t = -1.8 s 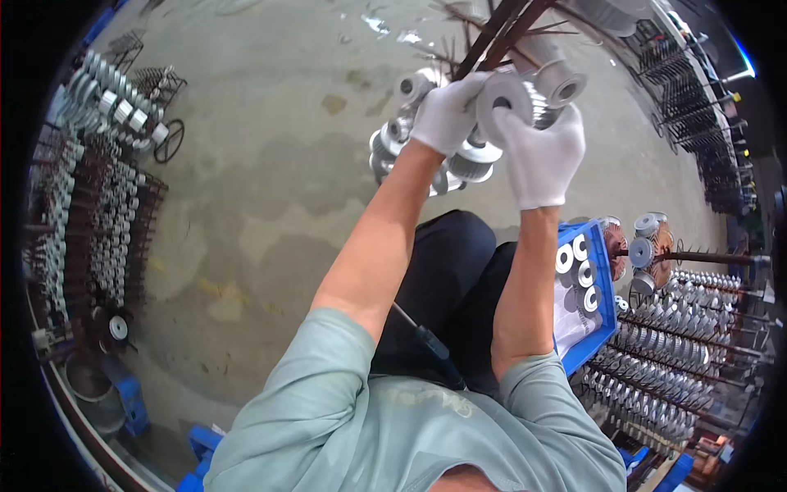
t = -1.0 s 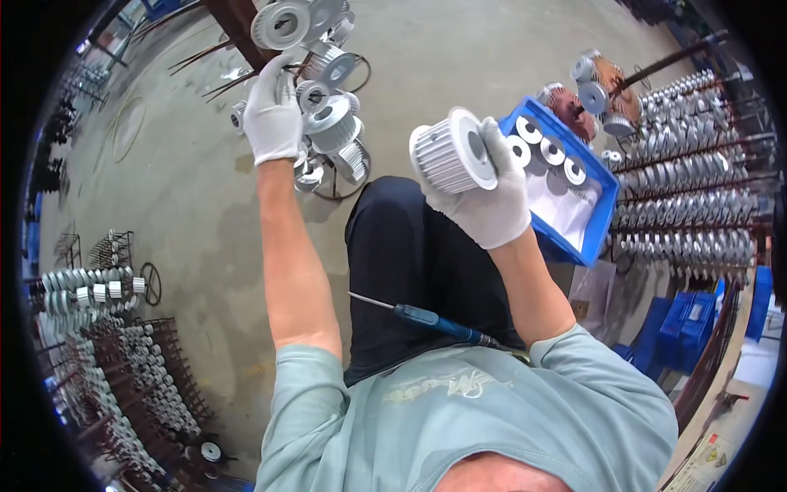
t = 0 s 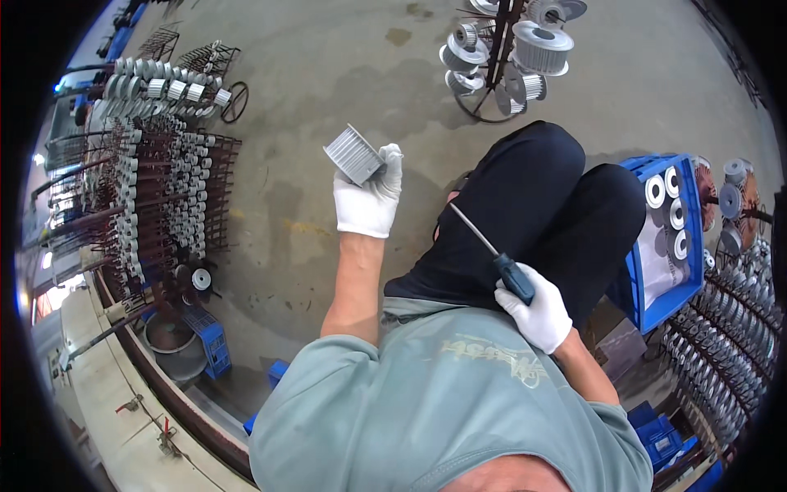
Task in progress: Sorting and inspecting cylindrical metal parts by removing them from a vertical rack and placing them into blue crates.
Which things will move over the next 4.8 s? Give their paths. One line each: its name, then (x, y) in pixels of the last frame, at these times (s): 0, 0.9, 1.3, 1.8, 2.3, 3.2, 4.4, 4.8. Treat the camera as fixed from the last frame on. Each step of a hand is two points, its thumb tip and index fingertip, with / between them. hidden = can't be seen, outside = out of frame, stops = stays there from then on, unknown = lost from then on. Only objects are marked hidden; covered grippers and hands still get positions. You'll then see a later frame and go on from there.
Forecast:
silver toothed pulley: (354, 155) (361, 152) (381, 168) (382, 185) (381, 177) (365, 176) (538, 157) (649, 258)
blue air blow gun: (512, 276) (472, 238) (469, 245) (452, 239) (482, 222) (511, 227) hidden (513, 286)
left hand: (353, 158)/(369, 148) (371, 164)/(371, 143) (368, 171)/(374, 137) (369, 186)/(385, 159) (366, 177)/(370, 143) (342, 159)/(363, 139) (448, 128)/(485, 131) (614, 269)/(634, 226)
right hand: (498, 301)/(506, 275) (472, 264)/(480, 251) (472, 274)/(483, 261) (455, 264)/(470, 258) (470, 267)/(483, 260) (502, 259)/(509, 253) (528, 256)/(577, 208) (616, 263)/(663, 239)

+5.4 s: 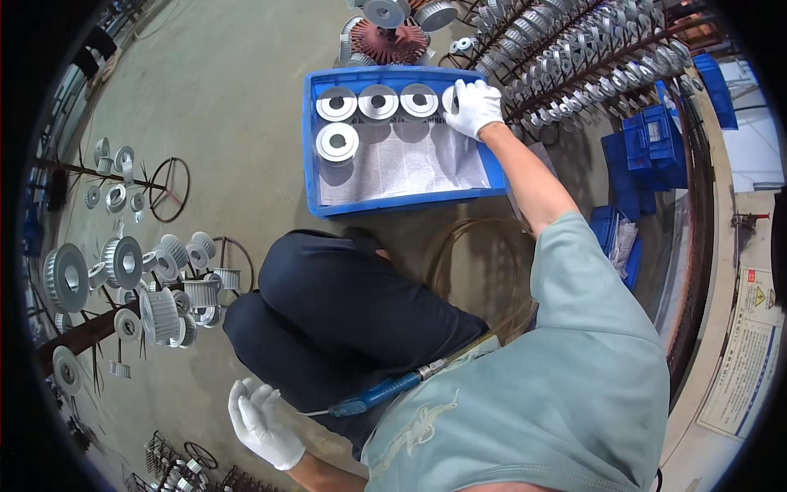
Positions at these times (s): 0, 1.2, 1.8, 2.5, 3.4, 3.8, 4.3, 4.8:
silver toothed pulley: (457, 100) (378, 105) (450, 112) stops
silver toothed pulley: (160, 315) (160, 315) (163, 301) (173, 309) (240, 443) (246, 433) (265, 425) (269, 428)
blue air blow gun: (366, 400) (366, 400) (366, 400) (366, 400) (353, 390) (345, 394) (309, 417) (315, 412)
left hand: (240, 398)/(237, 380) (223, 395)/(217, 381) (162, 285)/(164, 272) (148, 259)/(149, 251) (233, 447)/(222, 407) (251, 446)/(232, 419) (269, 436)/(250, 409) (275, 437)/(252, 410)
right hand: (453, 108)/(464, 93) (379, 111)/(373, 93) (182, 315)/(150, 259) (189, 301)/(165, 260) (367, 384)/(329, 346) (365, 413)/(341, 388) (328, 421)/(323, 406) (334, 418)/(332, 402)

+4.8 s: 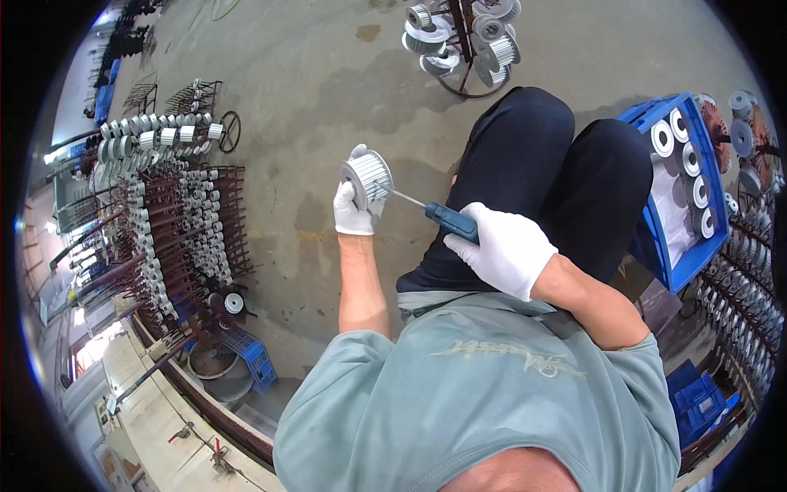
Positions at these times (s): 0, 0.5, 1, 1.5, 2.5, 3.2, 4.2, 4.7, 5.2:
silver toothed pulley: (366, 178) (369, 174) (364, 174) (361, 180) (342, 164) (343, 140) (666, 172) stops
blue air blow gun: (453, 221) (465, 223) (464, 210) (460, 204) (474, 241) (481, 253) (514, 263) stops
left hand: (350, 189)/(361, 151) (358, 185)/(368, 147) (367, 179)/(359, 153) (366, 185)/(359, 161) (347, 168)/(345, 139) (323, 164)/(344, 118) (454, 124)/(457, 107) (444, 104)/(441, 86) (436, 49)/(440, 43)
right hand: (460, 245)/(474, 234) (470, 236)/(490, 232) (470, 238)/(484, 226) (464, 231)/(479, 225) (484, 248)/(491, 234) (475, 277)/(489, 248) (651, 167)/(669, 168) (651, 171)/(675, 167) (644, 108)/(664, 94)

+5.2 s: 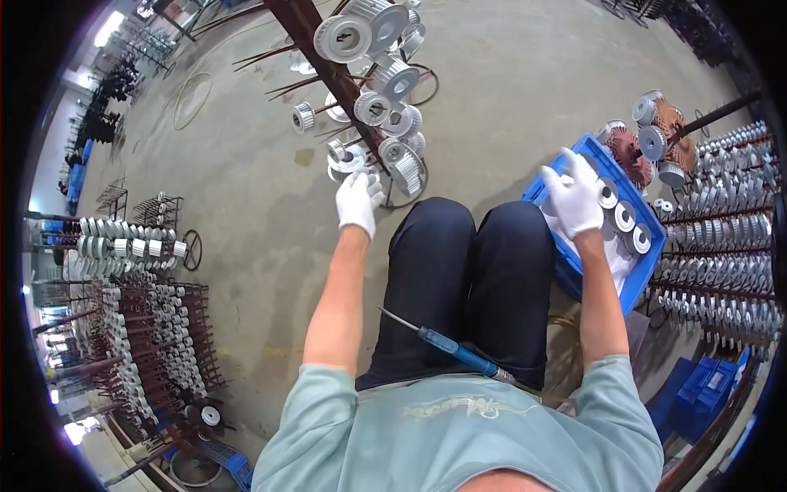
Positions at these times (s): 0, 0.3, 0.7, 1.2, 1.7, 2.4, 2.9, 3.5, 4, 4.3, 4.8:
silver toothed pulley: (408, 173) (408, 173) (409, 166) (413, 169) (446, 156) (312, 288) (296, 301) (303, 310) (308, 313) (307, 312) (284, 307)
blue air blow gun: (449, 346) (449, 346) (449, 346) (449, 346) (449, 346) (458, 338) (395, 354) (383, 340) (382, 331) (395, 337) (383, 340)
left hand: (359, 174)/(363, 167) (379, 163)/(387, 161) (394, 147)/(404, 144) (388, 140)/(396, 133) (377, 154)/(380, 156) (301, 279)/(317, 258) (293, 297)/(300, 284) (306, 310)/(281, 277) (311, 318)/(289, 281) (304, 308)/(293, 281) (281, 297)/(285, 283)
right hand: (547, 174)/(565, 151) (434, 180)/(442, 145) (401, 187)/(412, 161) (414, 187)/(423, 176) (460, 160)/(453, 145) (465, 363)/(465, 324) (415, 357)/(412, 337) (405, 359)/(413, 351) (400, 352)/(415, 347) (414, 347)/(419, 337) (400, 352)/(411, 345)

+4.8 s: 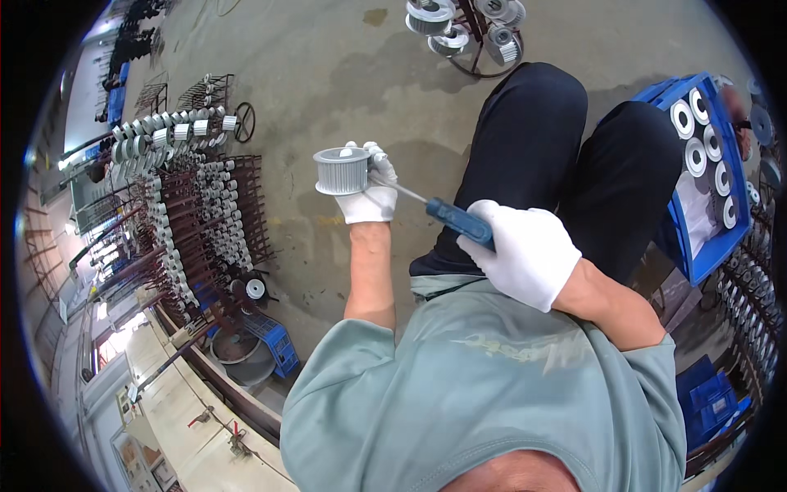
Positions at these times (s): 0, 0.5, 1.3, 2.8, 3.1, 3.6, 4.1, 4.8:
silver toothed pulley: (342, 171) (342, 174) (351, 176) (700, 196) (697, 189) (701, 190) (709, 201) (709, 201)
blue air blow gun: (459, 220) (449, 214) (482, 229) (536, 252) stops
brown spiked vertical rack: (473, 17) (473, 17) (473, 17) (473, 17) (473, 17) (473, 17) (473, 17) outside
left hand: (340, 159)/(346, 144) (339, 158)/(354, 143) (354, 170)/(365, 134) (538, 100)/(542, 74) (459, 86)/(464, 68) (422, 60)/(423, 49) outside outside
right hand: (475, 239)/(489, 232) (465, 231)/(477, 224) (496, 258)/(501, 240) (687, 186)/(705, 195) (686, 176)/(699, 188) (688, 185)/(711, 191) unknown

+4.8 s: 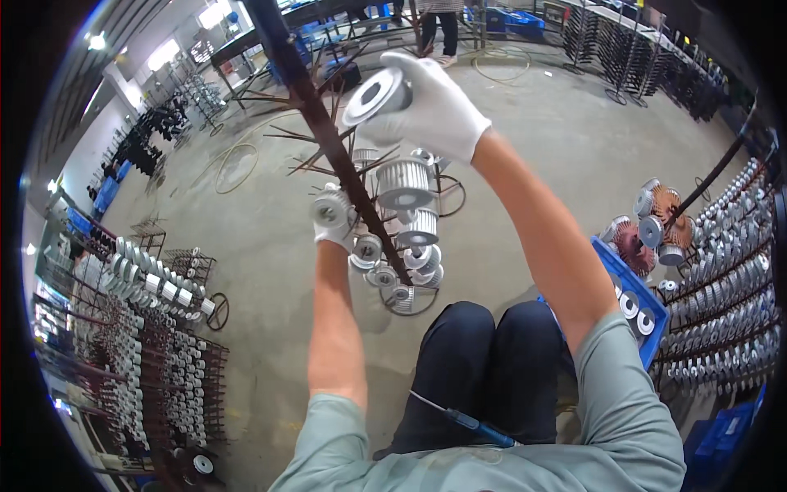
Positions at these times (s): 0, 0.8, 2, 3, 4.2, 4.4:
silver toothed pulley: (376, 98) (335, 128) (503, 84) (427, 351) (324, 385) (321, 381)
blue air blow gun: (472, 424) (472, 424) (472, 424) (472, 424) (424, 417) (426, 413)
brown spiked vertical rack: (342, 166) (317, 171) (325, 148) (348, 179) stops
left hand: (331, 193)/(341, 191) (321, 188)/(319, 164) (350, 154)/(352, 134) (387, 340)/(412, 310) (299, 387)/(304, 367) (313, 385)/(302, 363)
right hand: (376, 127)/(396, 63) (321, 169)/(349, 104) (459, 131)/(517, 65) (424, 377)/(436, 346) (440, 432)/(434, 415) (438, 432)/(432, 415)

